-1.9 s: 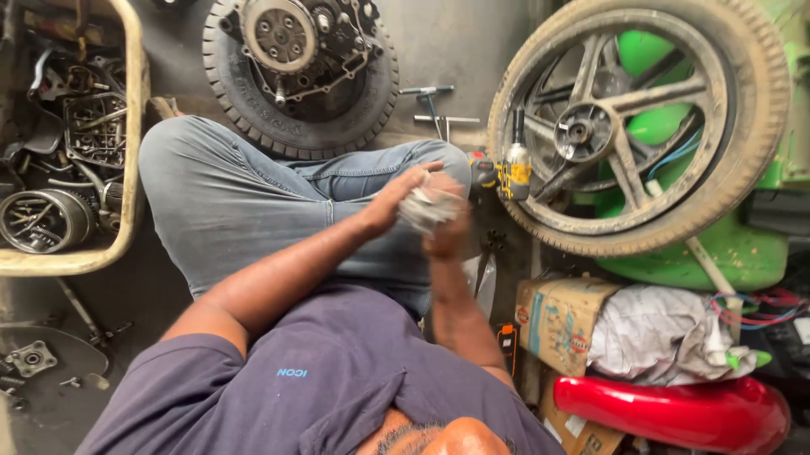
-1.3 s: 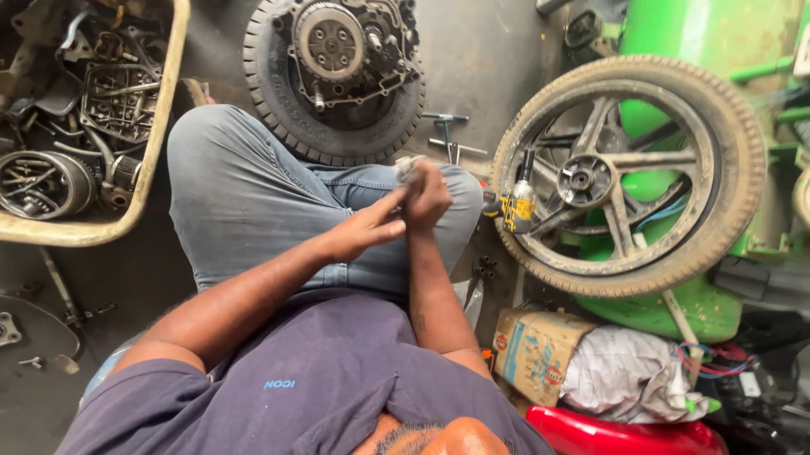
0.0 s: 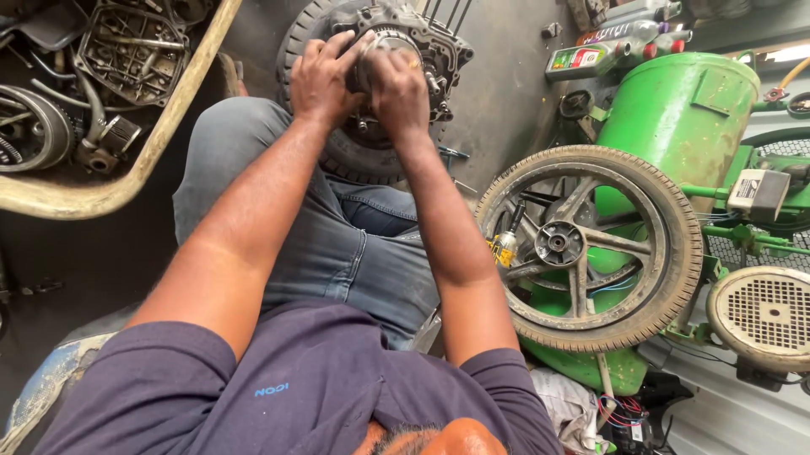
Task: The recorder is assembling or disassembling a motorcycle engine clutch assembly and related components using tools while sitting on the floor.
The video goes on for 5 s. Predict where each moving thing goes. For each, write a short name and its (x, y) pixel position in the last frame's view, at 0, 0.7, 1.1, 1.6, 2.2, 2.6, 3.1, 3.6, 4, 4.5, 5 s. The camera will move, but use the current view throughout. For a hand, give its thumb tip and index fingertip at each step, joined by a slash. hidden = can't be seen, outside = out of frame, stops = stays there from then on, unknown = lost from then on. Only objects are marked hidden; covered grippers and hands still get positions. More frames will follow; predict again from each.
small grey rag: (380, 51) (427, 75) (395, 36) (375, 136) (365, 81) (407, 92) (423, 94) (395, 107) (402, 54) (399, 21) (410, 78)
left hand: (361, 95)/(364, 36) (371, 101)/(371, 27) stops
right hand: (375, 67)/(369, 57) (426, 87)/(436, 72) (396, 39)/(400, 26) (388, 105)/(397, 108) (370, 93)/(368, 75) (403, 105)/(407, 91) (428, 97)/(436, 86) (398, 108)/(406, 107) (416, 65)/(429, 50) (401, 38)/(407, 36) (408, 88)/(410, 93)

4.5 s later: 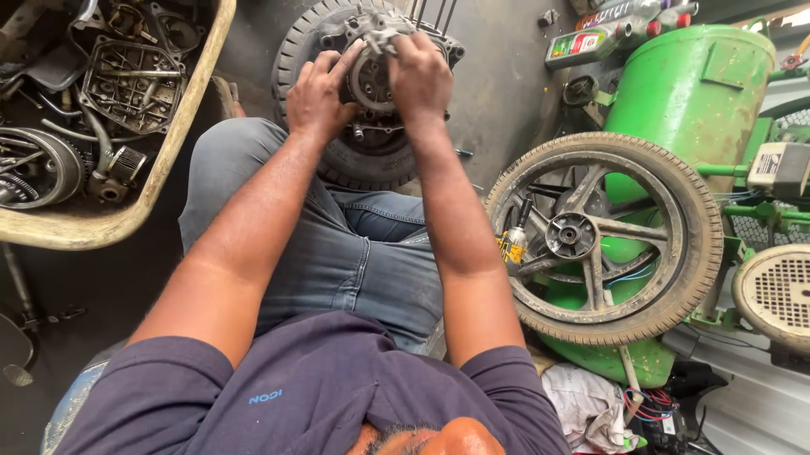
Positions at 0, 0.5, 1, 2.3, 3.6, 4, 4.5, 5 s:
small grey rag: (383, 33) (400, 86) (388, 48) (399, 92) (486, 155) (485, 158) stops
round metal clutch assembly: (376, 78) (376, 78) (376, 78) (376, 78) (376, 78) (381, 66) stops
left hand: (355, 112)/(356, 44) (353, 109)/(360, 44) (356, 112)/(359, 45) (355, 109)/(352, 48) (380, 102)/(391, 41) (369, 91)/(385, 33) (368, 86)/(383, 31) (374, 88)/(391, 29)
right hand: (387, 49)/(393, 47) (400, 96)/(402, 102) (394, 54)/(405, 44) (402, 104)/(405, 89) (483, 160)/(486, 159) (481, 159)/(485, 157) (479, 159)/(482, 157) (474, 159)/(477, 156)

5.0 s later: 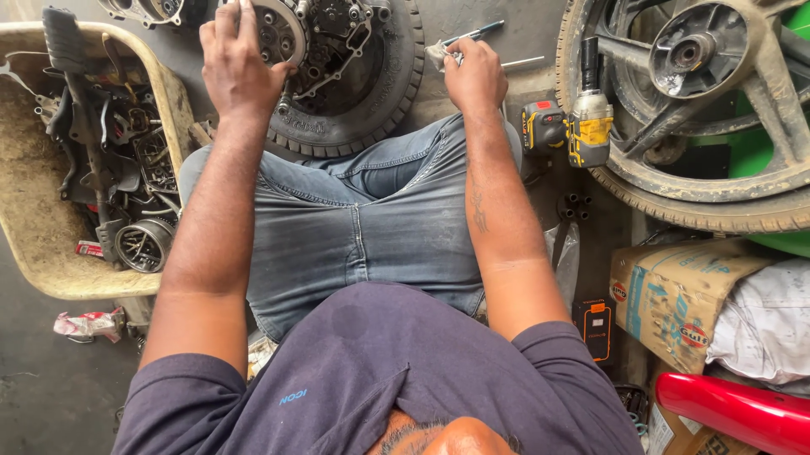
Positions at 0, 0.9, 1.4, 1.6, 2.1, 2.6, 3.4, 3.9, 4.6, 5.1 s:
small grey rag: (443, 54) (440, 56) (438, 58) (438, 58) (494, 60) stops
round metal clutch assembly: (271, 37) (272, 41) (273, 41) (270, 41) (267, 44) stops
left hand: (289, 64)/outside (272, 68)/(261, 4) (274, 66)/(260, 9) (272, 65)/(258, 12) (269, 70)/(255, 11) (262, 74)/(243, 11) (266, 74)/(240, 12) (274, 68)/(230, 17) (280, 60)/(220, 17) (272, 68)/(236, 6)
right hand: (448, 59)/(452, 54) (445, 61)/(449, 53) (444, 63)/(449, 56) (443, 64)/(448, 57) (356, 69)/(356, 44) (315, 108)/(293, 53) (313, 120)/(293, 59) (311, 125)/(295, 58) stops

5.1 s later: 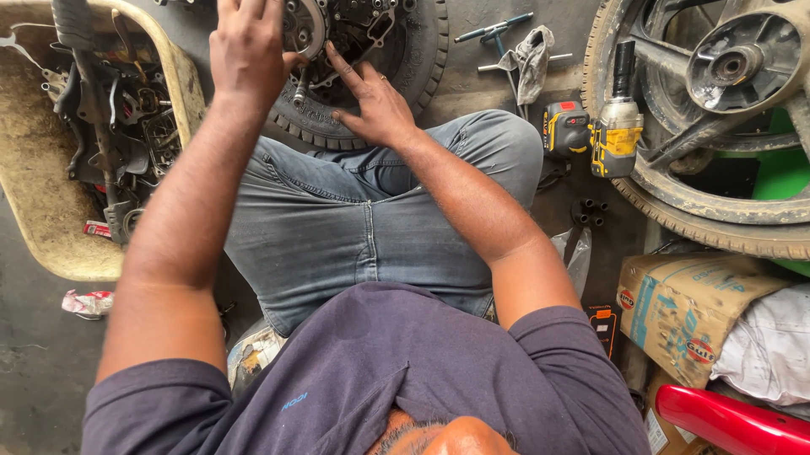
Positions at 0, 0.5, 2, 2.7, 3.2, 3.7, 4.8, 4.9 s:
round metal clutch assembly: (294, 28) (288, 30) (291, 31) (291, 30) (295, 24) (292, 26) (267, 13) (267, 13)
left hand: (302, 53)/outside (278, 20)/(294, 2) (286, 60)/(284, 5) (311, 55)/outside (297, 38)/(283, 22) (290, 39)/(282, 27) unknown
right hand: (332, 117)/(328, 47) (333, 118)/(327, 48) (331, 121)/(325, 51) (334, 117)/(332, 45) (338, 117)/(337, 42) (338, 118)/(334, 46) (337, 73)/(336, 39) (334, 73)/(334, 37)

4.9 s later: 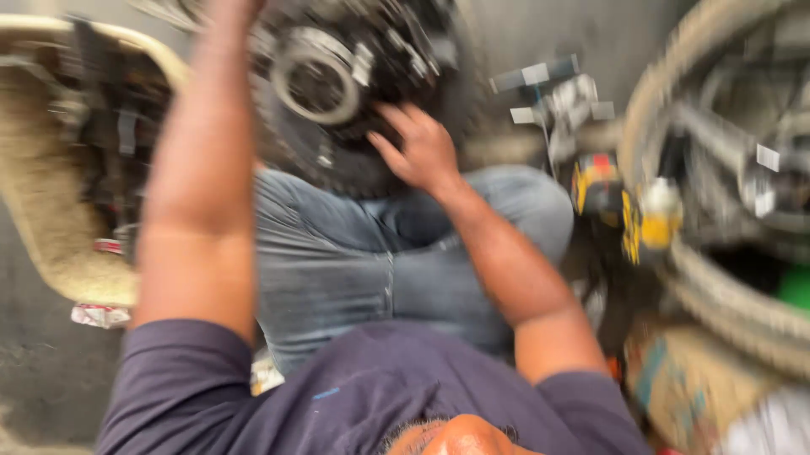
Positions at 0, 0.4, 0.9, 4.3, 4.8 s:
round metal clutch assembly: (315, 83) (315, 83) (315, 83) (348, 111) (344, 121)
right hand: (374, 137)/(378, 105) (374, 142)/(378, 106) (380, 132)/(388, 101) (351, 143)/(395, 120) (328, 146)/(391, 117)

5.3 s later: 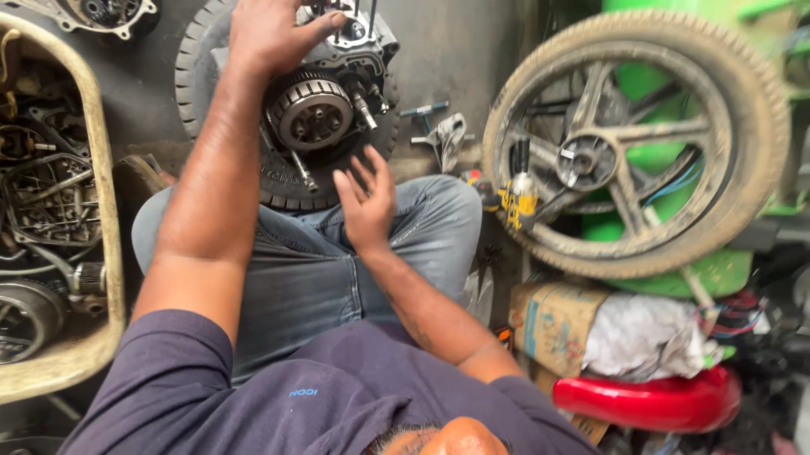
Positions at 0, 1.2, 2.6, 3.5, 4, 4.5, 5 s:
small grey rag: (448, 136) (435, 95) (350, 125) (352, 162) (370, 143) (374, 144) (436, 107)
motorcycle engine crankcase with long studs: (319, 82) (273, 57) stops
round metal clutch assembly: (313, 119) (313, 119) (313, 119) (313, 119) (313, 119) (313, 119) (243, 61)
left hand: (342, 22)/outside (181, 6)/outside (356, 165)/(355, 140) (370, 188)/(360, 132) (349, 153)/(336, 114) (333, 141)/(319, 140) (260, 95)/(235, 56)
right hand: (340, 175)/(370, 149) (411, 89)/(429, 82) (370, 111)/(360, 106) (335, 144)/(323, 153) (394, 113)/(366, 124) (415, 96)/(409, 99) (465, 81)/(458, 94)

